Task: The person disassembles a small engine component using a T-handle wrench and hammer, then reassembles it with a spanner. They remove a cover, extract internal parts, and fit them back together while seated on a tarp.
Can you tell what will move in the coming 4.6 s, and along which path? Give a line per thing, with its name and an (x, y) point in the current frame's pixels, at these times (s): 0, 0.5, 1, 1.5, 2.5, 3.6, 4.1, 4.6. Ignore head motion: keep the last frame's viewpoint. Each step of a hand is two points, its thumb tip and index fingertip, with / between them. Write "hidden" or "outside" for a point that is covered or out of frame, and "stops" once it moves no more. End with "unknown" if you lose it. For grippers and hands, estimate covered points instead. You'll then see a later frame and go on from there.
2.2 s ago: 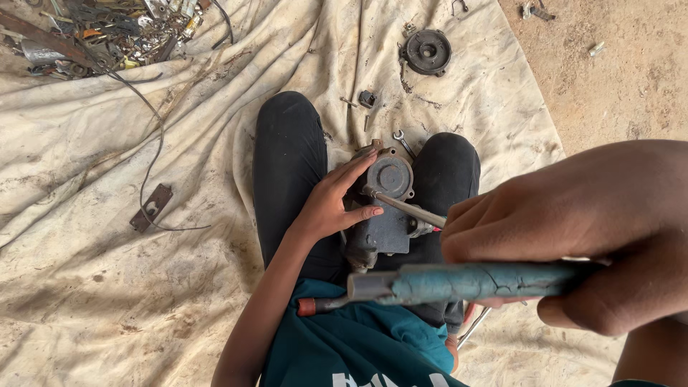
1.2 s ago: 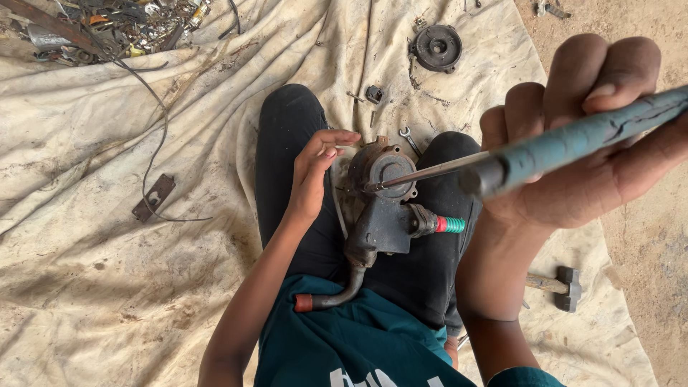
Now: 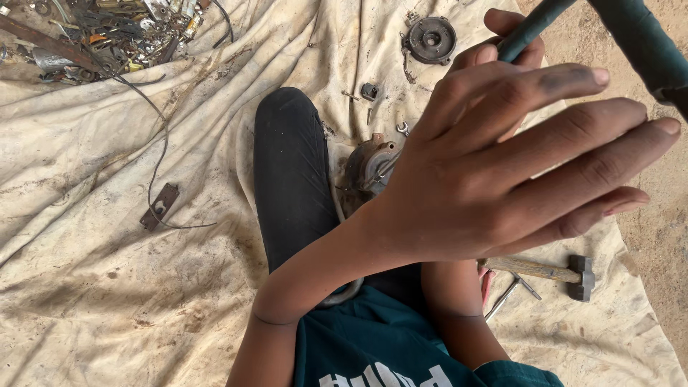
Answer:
T-handle wrench with teal grip: (521, 38) (526, 61) (523, 81) (509, 118) (476, 144) (501, 133) (516, 103) (474, 116)
right hand: (510, 80)/(482, 62) (502, 94)/(459, 76) (450, 85)/(452, 88) (404, 122)/(432, 131) (376, 154)/(408, 158) (389, 120)/(425, 142) (405, 110)/(440, 118) (463, 151)/(454, 114)

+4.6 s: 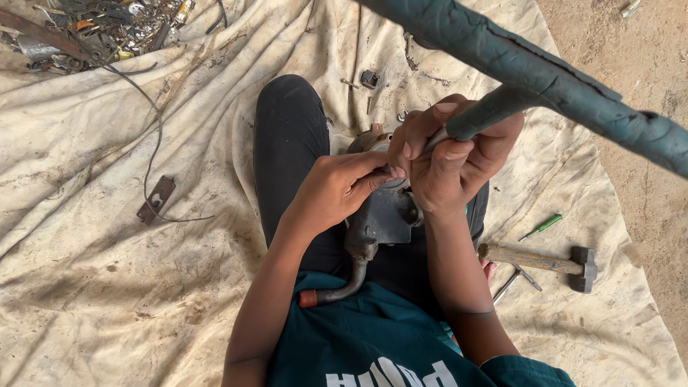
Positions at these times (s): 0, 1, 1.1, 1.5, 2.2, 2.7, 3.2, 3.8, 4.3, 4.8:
T-handle wrench with teal grip: (478, 116) (453, 115) (453, 103) (564, 136) (568, 93) (573, 88) (564, 91) (564, 87) (572, 83) (574, 81)
left hand: (392, 181)/(395, 163) (403, 179)/(395, 164) (412, 181)/(394, 156) (369, 200)/(372, 177) (375, 190)/(374, 175) (381, 190)/(369, 178) (381, 192)/(372, 179) (383, 189)/(368, 177) (382, 199)/(377, 178) (378, 194)/(373, 179)
right hand: (466, 154)/(457, 112) (434, 145)/(442, 106) (438, 141)/(448, 100) (547, 134)/(582, 92) (543, 124)/(560, 92) (550, 116)/(559, 83) (543, 125)/(555, 86) (538, 119)/(548, 88) (544, 111)/(557, 83) (543, 107)/(562, 80)

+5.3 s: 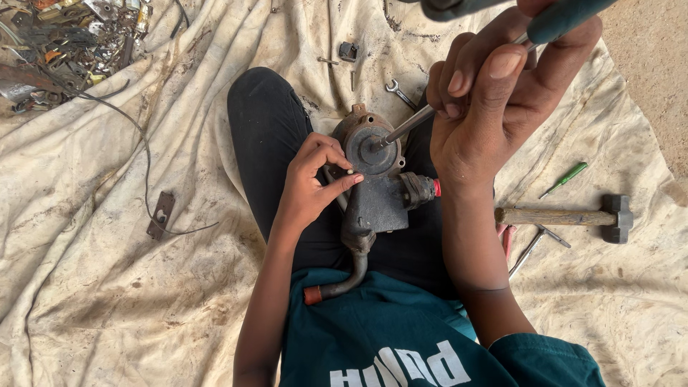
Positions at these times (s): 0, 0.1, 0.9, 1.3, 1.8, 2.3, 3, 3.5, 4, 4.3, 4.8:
T-handle wrench with teal grip: (550, 24) (553, 22) (542, 22) (536, 21) (514, 45) (521, 54) (522, 53) (646, 26) (559, 52) (494, 80) (494, 80)
metal pump housing with pipe and green nozzle: (377, 195) (377, 195) (377, 195) (377, 195) (377, 195) (377, 195) (377, 195) (378, 193) (376, 192) (374, 173) (358, 128)
small metal bolt: (350, 172) (351, 172) (353, 171) (351, 170) (349, 171) (349, 172) (322, 119) (298, 93) stops
left hand: (362, 182)/(350, 166) (364, 184)/(349, 164) (363, 184)/(356, 166) (360, 181)/(351, 169) (352, 187)/(352, 171) (361, 180)/(348, 170) (339, 131)/(327, 113) (367, 203)/(336, 180) (377, 241)/(341, 208) (367, 221)/(335, 185) (340, 142)/(303, 124)
right hand: (509, 65)/(543, 24) (510, 64)/(545, 25) (515, 61)/(537, 22) (512, 62)/(527, 28) (512, 67)/(570, 16) (504, 67)/(545, 11) (511, 65)/(554, 11) (637, 27)/outside (562, 49)/(581, 31) (409, 211)/(419, 156) (392, 115)/(395, 89)

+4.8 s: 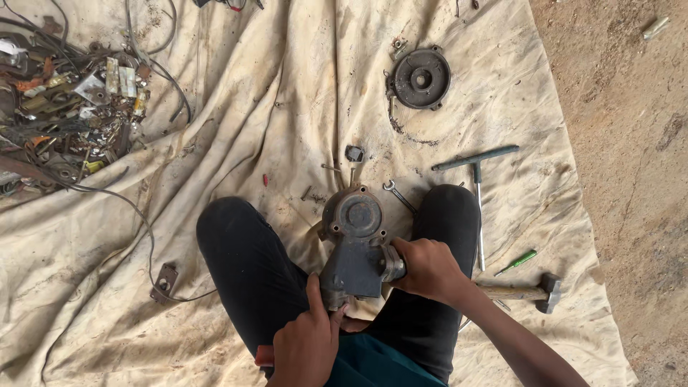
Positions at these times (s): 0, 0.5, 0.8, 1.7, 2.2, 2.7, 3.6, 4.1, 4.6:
metal pump housing with pipe and green nozzle: (356, 258) (329, 118) (297, 122) (302, 147) (302, 126) (295, 120) (291, 125) (294, 132) (294, 132)
rotor shaft with end plate and impeller: hidden (329, 170) (323, 164) (333, 192) (331, 164) (320, 158) (311, 166) (309, 172) (305, 172)
wooden-handled hammer: (520, 292) (520, 292) (520, 292) (524, 294) (578, 268) (418, 194) (584, 206) (507, 152) (424, 233)
left hand: (344, 309)/(312, 273) (302, 108)/(275, 96) (272, 92)/(253, 103) (338, 138)/(323, 114) (285, 111)/(292, 100) (269, 99)/(280, 101) (269, 105)/(280, 109) stops
right hand: (388, 281)/(393, 254) (357, 161)/(373, 155) (335, 138)/(338, 152) (481, 282)/(480, 290) (551, 283)/(542, 288) (419, 210)/(427, 213) (541, 142)/(533, 141) (507, 198)/(503, 195) (439, 251)/(442, 253)

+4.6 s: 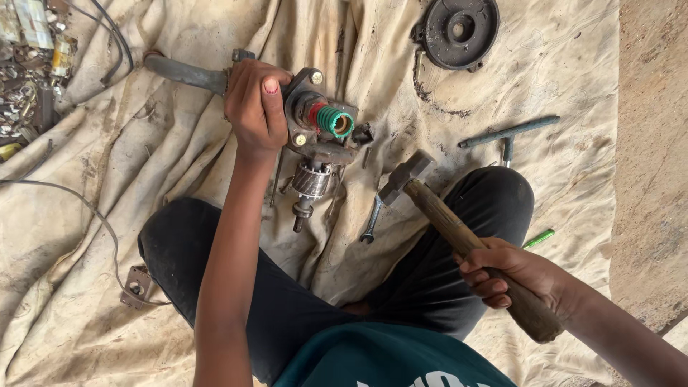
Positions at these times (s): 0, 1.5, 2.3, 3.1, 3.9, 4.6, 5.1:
metal pump housing with pipe and green nozzle: (299, 108) (301, 102) (309, 93) (329, 94) (329, 94) (344, 107) (353, 115)
rotor shaft with end plate and impeller: (316, 167) (309, 186) (309, 186) (321, 200) (334, 198) (330, 193) (330, 193)
wooden-handled hammer: (451, 228) (647, 187) (469, 208) (504, 119) stops
left hand: (269, 77)/(282, 81) (277, 74)/(289, 80) (278, 71)/(263, 55) (331, 192)/(295, 170) (348, 199)/(312, 174) unknown
right hand: (479, 257)/(481, 259) (599, 217)/(593, 207) (469, 246)/(463, 241) (469, 234)/(467, 219) (403, 148)/(400, 148) (419, 116)/(402, 120) (433, 115)/(414, 119)

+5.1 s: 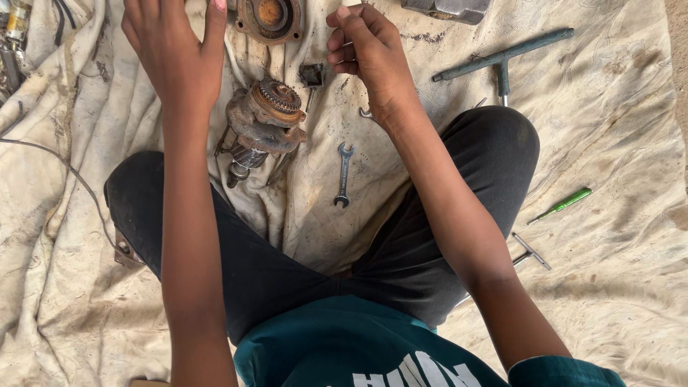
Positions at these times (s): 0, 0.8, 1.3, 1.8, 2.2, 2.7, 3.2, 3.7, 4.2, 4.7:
rotor shaft with end plate and impeller: (261, 131) (250, 129) (258, 109) (272, 136) (270, 119) (258, 115) (272, 107) stops
right hand: (345, 12)/(332, 26) (252, 107)/(260, 76) (284, 48)/(287, 45) (336, 32)/(324, 43) (317, 46)/(321, 60) (290, 112)/(305, 119) (307, 101)/(320, 103) (304, 86)/(303, 87) (303, 88)/(304, 90) (305, 85)/(311, 87)

